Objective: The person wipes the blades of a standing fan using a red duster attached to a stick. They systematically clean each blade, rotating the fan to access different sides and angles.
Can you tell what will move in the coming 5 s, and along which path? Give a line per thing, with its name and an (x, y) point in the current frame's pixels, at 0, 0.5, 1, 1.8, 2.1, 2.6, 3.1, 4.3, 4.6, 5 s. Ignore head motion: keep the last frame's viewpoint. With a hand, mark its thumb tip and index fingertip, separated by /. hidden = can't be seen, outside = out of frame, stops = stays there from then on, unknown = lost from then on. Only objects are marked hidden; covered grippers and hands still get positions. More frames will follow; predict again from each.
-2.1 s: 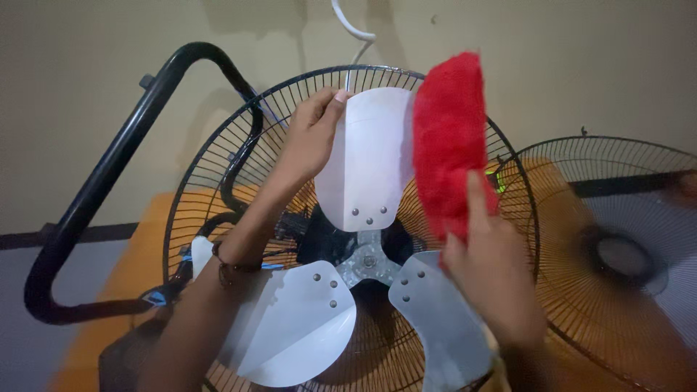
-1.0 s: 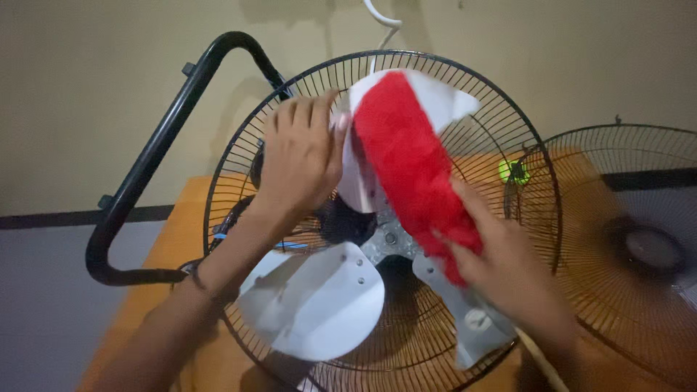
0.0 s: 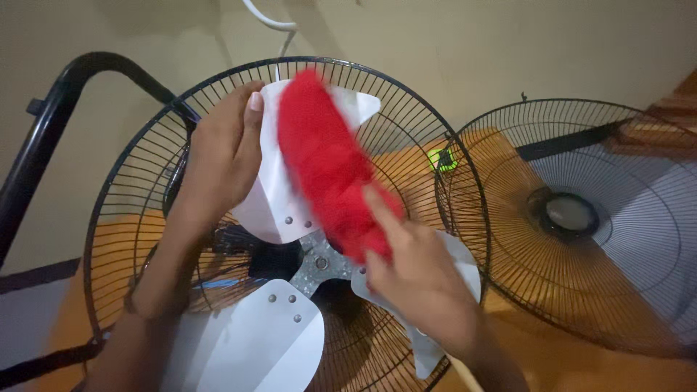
red duster on a wooden stick: (338, 191) (303, 204) (325, 189) (420, 185) (417, 173) (360, 171) (377, 132) (359, 160) (370, 155) (362, 159)
left hand: (255, 94)/(261, 84) (239, 100)/(247, 87) (233, 104)/(234, 88) (319, 199)/(300, 160) (335, 175)/(318, 135) (270, 175)/(235, 105) (293, 115)/(291, 87) (259, 112)/(268, 88) (262, 111)/(271, 90) (259, 117)/(271, 94)
right hand: (368, 259)/(367, 189) (348, 273)/(343, 202) (355, 251)/(350, 185) (427, 246)/(444, 190) (422, 232)/(439, 176) (402, 225)/(392, 165) (394, 181)/(400, 122) (387, 213)/(392, 148) (380, 201)/(398, 136) (375, 201)/(389, 139)

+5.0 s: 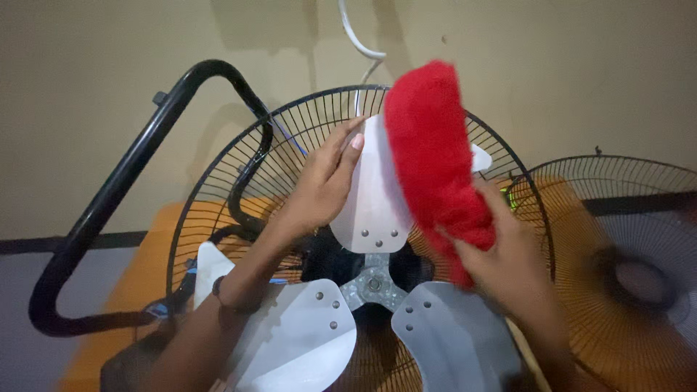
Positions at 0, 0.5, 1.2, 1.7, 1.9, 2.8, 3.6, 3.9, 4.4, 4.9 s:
red duster on a wooden stick: (439, 191) (449, 191) (425, 200) (444, 199) (404, 217) (401, 215) (379, 188) (391, 242) (415, 224) (442, 255)
white three-blade fan rotor: (375, 285) (374, 283) (372, 279) (372, 281) (372, 282) (375, 285) (373, 279) (370, 269) (377, 275) (367, 281)
left hand: (358, 140)/(367, 121) (353, 135)/(364, 120) (344, 131)/(361, 122) (346, 134)/(359, 121) (348, 135)/(362, 122) (340, 139)/(363, 136) (351, 243)/(336, 177) (339, 296)/(373, 234) (366, 258)/(407, 214) (384, 277)/(442, 226)
right hand: (445, 232)/(468, 176) (453, 238)/(480, 179) (443, 251)/(448, 178) (456, 255)/(464, 184) (432, 268)/(428, 191) (427, 264)/(429, 189) (438, 294)/(428, 232) (456, 260)/(456, 231) (492, 193)/(489, 181) (507, 210)/(499, 197)

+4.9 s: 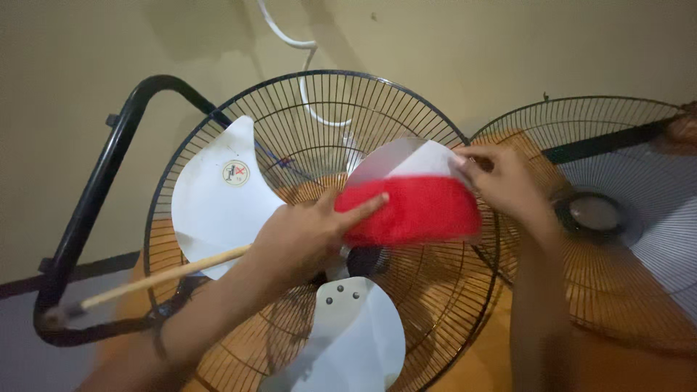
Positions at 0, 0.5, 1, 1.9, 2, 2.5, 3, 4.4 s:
red duster on a wooden stick: (392, 212) (392, 178) (393, 182) (332, 143) (282, 144) (170, 219) (321, 221) (348, 179)
white three-blade fan rotor: (335, 250) (338, 249) (338, 249) (330, 241) (324, 242) (336, 242) (331, 249) (335, 252)
left hand: (342, 243)/(387, 185) (344, 229)/(387, 176) (339, 229)/(376, 175) (298, 200)/(312, 144) (253, 208)/(260, 146) (143, 282)/(159, 220) (281, 283)/(293, 217) (311, 225)/(330, 160)
right hand: (463, 159)/(456, 147) (473, 140)/(471, 141) (481, 131)/(470, 152) (466, 134)/(462, 134) (458, 143)/(456, 137) (426, 265)/(413, 223) (444, 148)/(459, 121) (448, 139)/(445, 124)

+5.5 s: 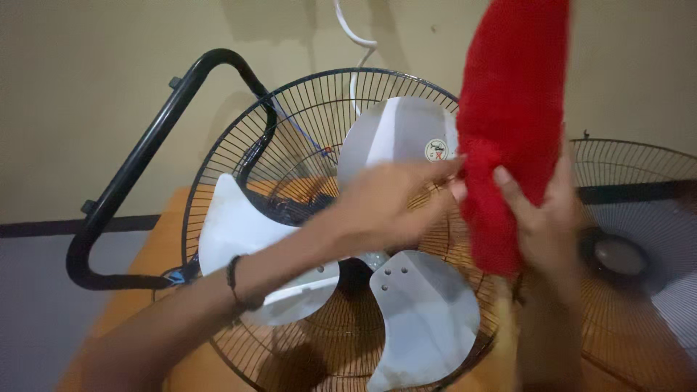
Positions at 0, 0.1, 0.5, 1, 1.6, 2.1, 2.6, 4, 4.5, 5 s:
red duster on a wooden stick: (510, 147) (505, 157) (441, 175) (440, 176) (426, 181) (434, 183) (429, 182) (429, 161) (372, 189) (356, 180)
white three-blade fan rotor: (365, 244) (362, 242) (372, 252) (373, 257) (375, 254) (375, 253) (372, 254) (379, 252) (372, 252) (375, 247)
left hand: (442, 192)/(445, 163) (395, 109)/(391, 94) (383, 108)/(384, 112) (382, 108)/(386, 113) (370, 110)/(379, 111) (368, 112)/(378, 113) (364, 113)/(374, 111) (432, 224)/(401, 151) (329, 220)/(358, 177) (311, 211)/(331, 155)
right hand: (498, 170)/(526, 125) (491, 173)/(528, 117) (439, 200)/(462, 145) (444, 204)/(467, 141) (431, 206)/(442, 140) (439, 208)/(451, 144) (436, 205)/(449, 141) (465, 205)/(443, 157) (434, 285)/(425, 246) (441, 196)/(465, 168)

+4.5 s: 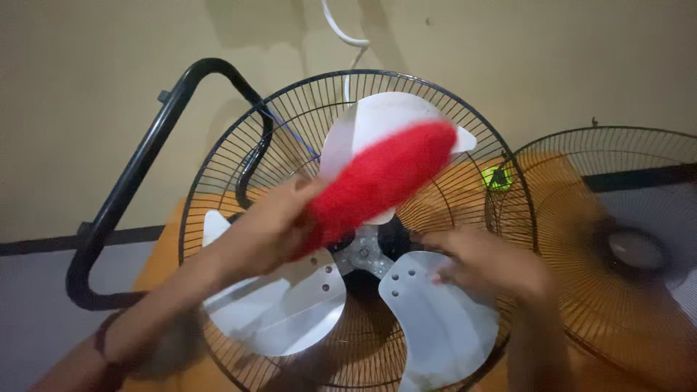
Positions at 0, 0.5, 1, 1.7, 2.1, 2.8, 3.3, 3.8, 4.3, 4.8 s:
red duster on a wooden stick: (359, 191) (342, 182) (363, 195) (388, 210) (342, 183) (290, 141) (394, 213) (395, 194) (399, 176) (395, 214)
left hand: (317, 225)/(344, 179) (297, 216)/(316, 158) (305, 247)/(334, 164) (342, 236)/(385, 177) (308, 208)/(331, 159) (265, 184)/(271, 128) (358, 234)/(389, 186) (348, 206)/(377, 169) (348, 207)/(377, 161) (346, 218)/(379, 179)
right hand: (429, 285)/(421, 245) (434, 193)/(459, 163) (462, 192)/(490, 149) (473, 193)/(504, 135) (449, 255)/(441, 215) (464, 227)/(460, 203) (488, 155)/(489, 146) (485, 161)/(489, 149) (484, 175)/(489, 150) (485, 173)/(493, 154)

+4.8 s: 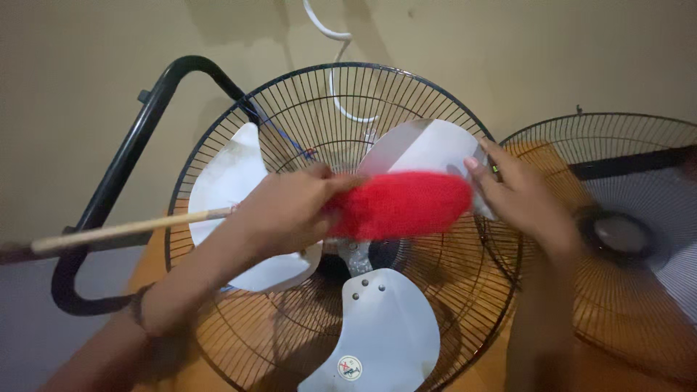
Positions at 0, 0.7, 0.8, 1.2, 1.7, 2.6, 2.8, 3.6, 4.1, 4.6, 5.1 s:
red duster on a wooden stick: (381, 207) (384, 175) (378, 153) (380, 156) (400, 179) (463, 155) (437, 173) (417, 168) (426, 155) (458, 138) (376, 134)
white three-blade fan rotor: (354, 245) (357, 246) (356, 246) (357, 242) (357, 245) (353, 238) (355, 242) (341, 248) (339, 249) (342, 247) (336, 250)
left hand: (331, 213)/(364, 172) (332, 205)/(365, 155) (331, 194)/(359, 142) (337, 190)/(367, 139) (345, 202)/(373, 162) (401, 130)/(392, 87) (368, 129)/(369, 95) (349, 90)/(349, 93) (346, 84)/(345, 91) (342, 81)/(340, 98) (384, 201)/(368, 145)
right hand: (473, 162)/(481, 142) (483, 155)/(480, 154) (481, 153)/(481, 151) (485, 151)/(484, 144) (487, 149)/(481, 156) (453, 184)/(515, 108) (434, 194)/(468, 121) (415, 189)/(439, 120) (417, 177)/(445, 118) (447, 145)/(482, 96) (423, 185)/(407, 147)

